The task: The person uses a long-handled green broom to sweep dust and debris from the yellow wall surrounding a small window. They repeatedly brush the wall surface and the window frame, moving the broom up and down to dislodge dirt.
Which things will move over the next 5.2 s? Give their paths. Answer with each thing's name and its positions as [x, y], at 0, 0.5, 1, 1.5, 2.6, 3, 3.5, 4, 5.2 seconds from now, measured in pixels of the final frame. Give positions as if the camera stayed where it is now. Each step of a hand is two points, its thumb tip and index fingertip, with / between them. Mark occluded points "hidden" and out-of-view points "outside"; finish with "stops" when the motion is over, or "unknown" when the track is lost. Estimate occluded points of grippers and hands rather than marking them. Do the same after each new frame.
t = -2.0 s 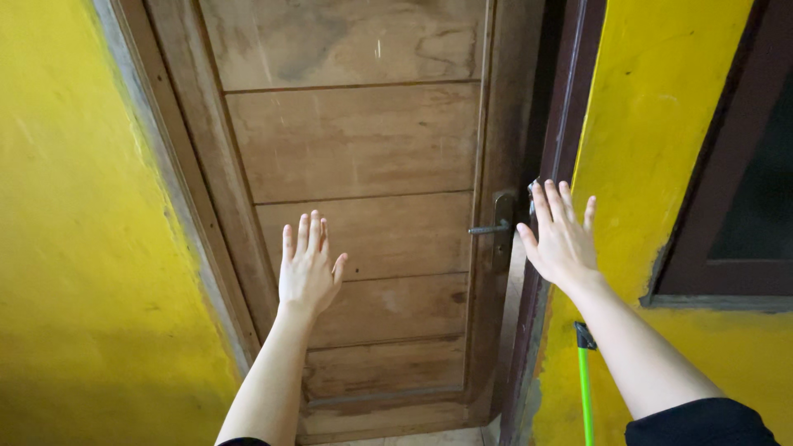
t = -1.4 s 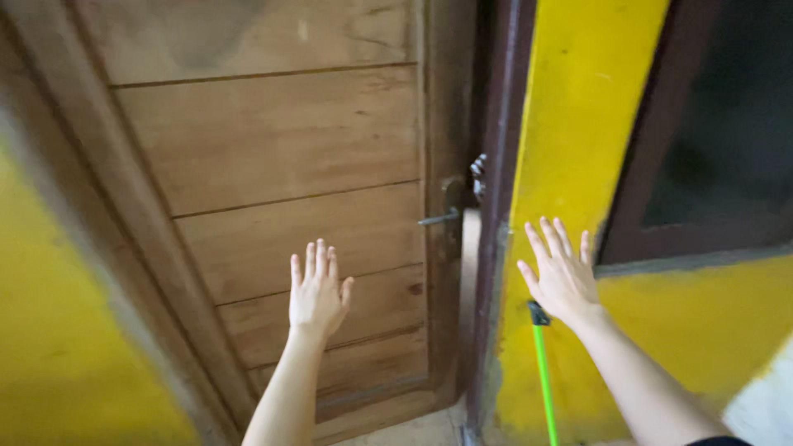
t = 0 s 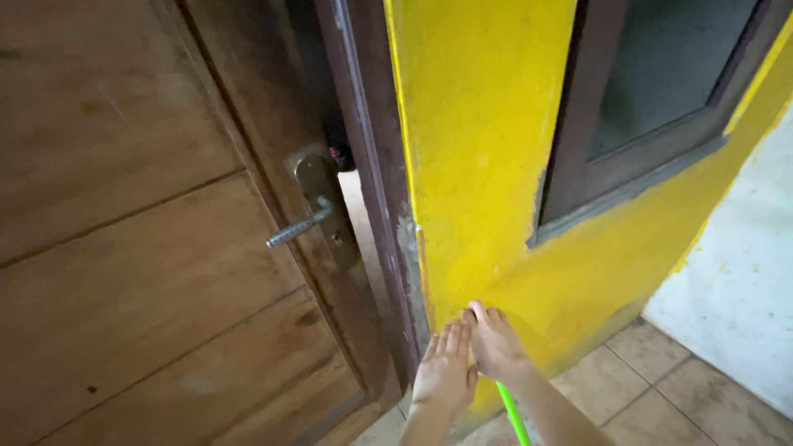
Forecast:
long-handled green broom: [515, 419] [608, 434] hidden hidden hidden hidden hidden hidden hidden
left hand: [475, 369]/[461, 325] [576, 398]/[547, 339] unknown
right hand: [476, 363]/[468, 319] [551, 332]/[555, 339] unknown

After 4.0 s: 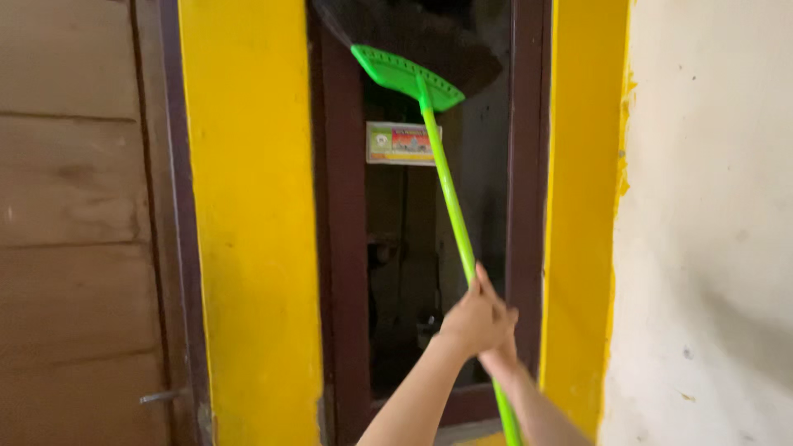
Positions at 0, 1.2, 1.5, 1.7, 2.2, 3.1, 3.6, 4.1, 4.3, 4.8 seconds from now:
long-handled green broom: [478, 291] [472, 315] [494, 275] [495, 241] [472, 317] [479, 245] [471, 390] [495, 291] [500, 325] outside
left hand: [514, 315]/[476, 276] [499, 346]/[466, 288] [498, 292]/[491, 246] [519, 234]/[486, 187] [503, 337]/[471, 297] [517, 228]/[466, 178] [500, 422]/[473, 394] [535, 292]/[493, 258] [539, 345]/[496, 294] outside
right hand: [467, 314]/[483, 276] [453, 331]/[477, 289] [466, 287]/[499, 243] [466, 239]/[492, 196] [455, 325]/[461, 297] [462, 209]/[453, 197] [476, 435]/[482, 387] [468, 305]/[484, 262] [480, 347]/[491, 301] outside

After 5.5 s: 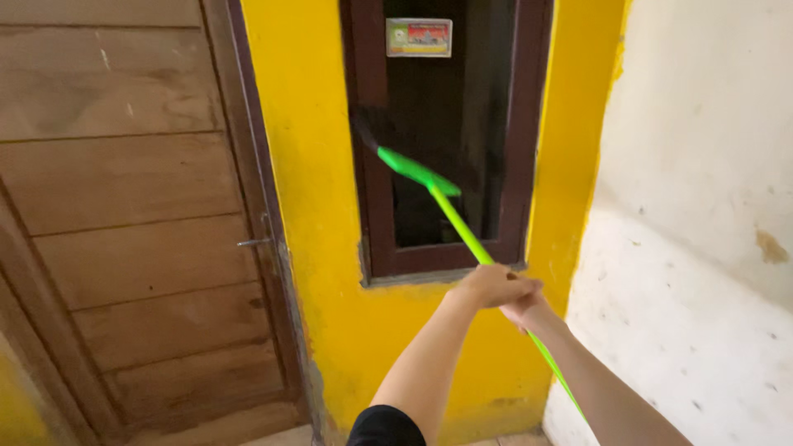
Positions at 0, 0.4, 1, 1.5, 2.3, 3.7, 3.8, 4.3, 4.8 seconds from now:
long-handled green broom: [498, 275] [533, 256] [501, 235] [502, 282] [432, 358] [427, 228] [424, 218] [411, 358] [408, 288]
left hand: [539, 286]/[512, 277] [579, 275]/[555, 274] [525, 229]/[504, 215] [504, 268]/[501, 268] [437, 352]/[434, 363] [429, 219]/[433, 226] [424, 205]/[430, 218] [413, 356]/[419, 365] [407, 276]/[416, 282]
right hand: [494, 279]/[495, 283] [560, 286]/[570, 284] [499, 235]/[495, 224] [505, 292]/[505, 270] [422, 372]/[436, 350] [428, 230]/[435, 208] [427, 214]/[424, 201] [414, 363]/[406, 353] [410, 297]/[415, 270]

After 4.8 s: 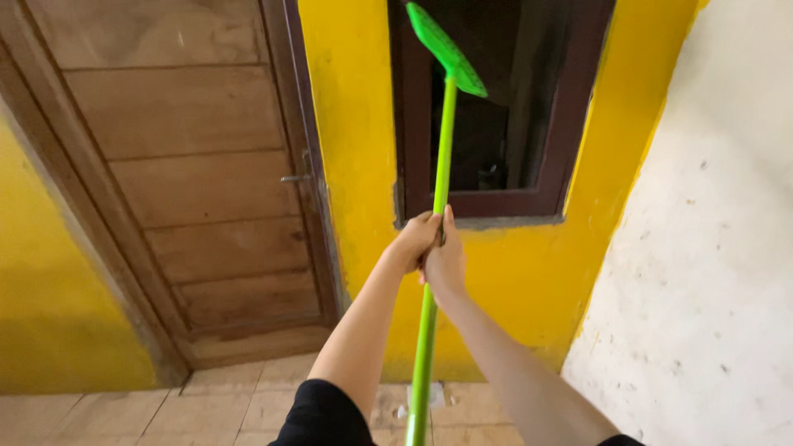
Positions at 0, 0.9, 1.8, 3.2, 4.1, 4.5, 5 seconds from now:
long-handled green broom: [437, 229] [432, 293] [455, 318] [547, 7] outside outside outside
left hand: [437, 218]/[446, 225] [433, 288]/[440, 293] [457, 316]/[463, 322] outside outside outside outside
right hand: [438, 237]/[446, 211] [426, 303]/[438, 283] [448, 329]/[462, 309] outside outside outside outside

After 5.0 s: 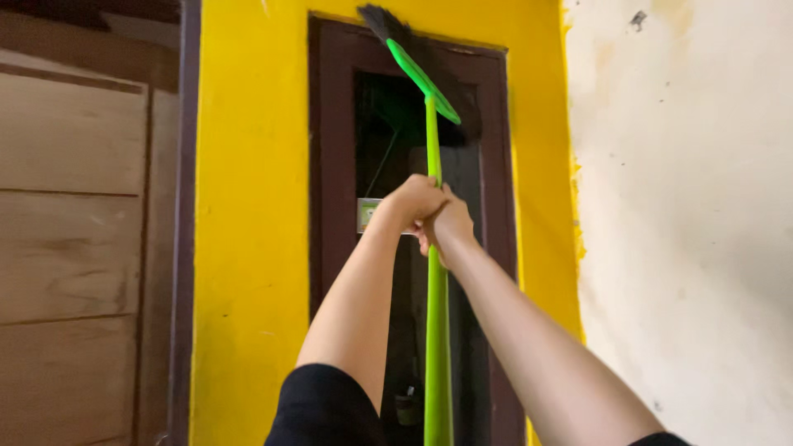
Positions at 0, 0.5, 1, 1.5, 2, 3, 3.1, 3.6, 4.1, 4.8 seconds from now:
long-handled green broom: [436, 198] [463, 189] [473, 249] [476, 223] [465, 260] [484, 238] [485, 228] [458, 323] [442, 325] [428, 308]
left hand: [445, 197]/[444, 193] [464, 195]/[466, 158] [478, 256]/[473, 236] [481, 235]/[476, 202] [470, 270]/[470, 233] [493, 240]/[483, 202] [493, 232]/[481, 198] [464, 335]/[468, 308] [451, 338]/[452, 305] [433, 326]/[434, 288]
right hand: [440, 192]/[433, 190] [448, 192]/[464, 169] [464, 251]/[462, 236] [464, 233]/[473, 212] [473, 254]/[462, 250] [497, 222]/[473, 229] [489, 218]/[475, 227] [439, 331]/[461, 305] [421, 350]/[455, 311] [413, 339]/[443, 297]

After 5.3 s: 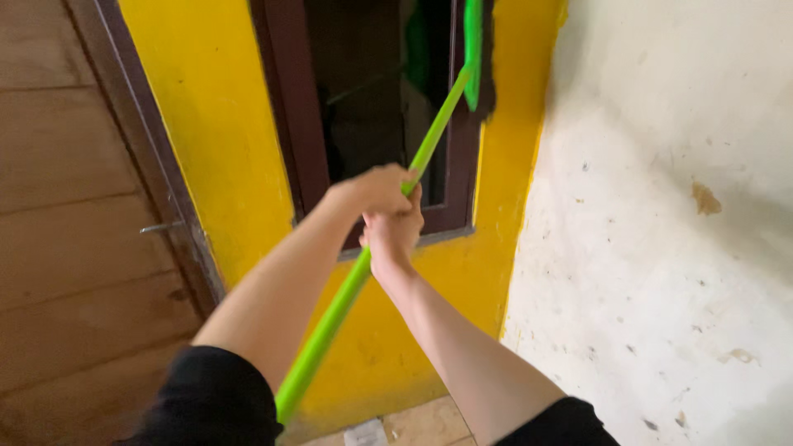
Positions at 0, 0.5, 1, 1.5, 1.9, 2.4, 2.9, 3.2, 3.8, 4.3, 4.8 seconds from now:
long-handled green broom: [404, 192] [407, 207] [379, 231] [376, 285] [371, 266] [383, 343] [391, 302] [387, 349] [392, 110] outside outside
left hand: [407, 208]/[417, 171] [408, 178]/[406, 160] [383, 244]/[381, 237] [382, 300]/[382, 291] [379, 280]/[380, 274] [393, 351]/[396, 343] [390, 329]/[394, 324] [394, 377]/[396, 368] [401, 141]/[409, 104] outside outside
right hand: [377, 198]/[410, 171] [392, 223]/[391, 215] [368, 236]/[365, 220] [359, 293]/[355, 303] [349, 290]/[362, 269] [361, 344]/[362, 338] [379, 321]/[375, 323] [371, 362]/[368, 358] [341, 143]/[369, 97] outside outside

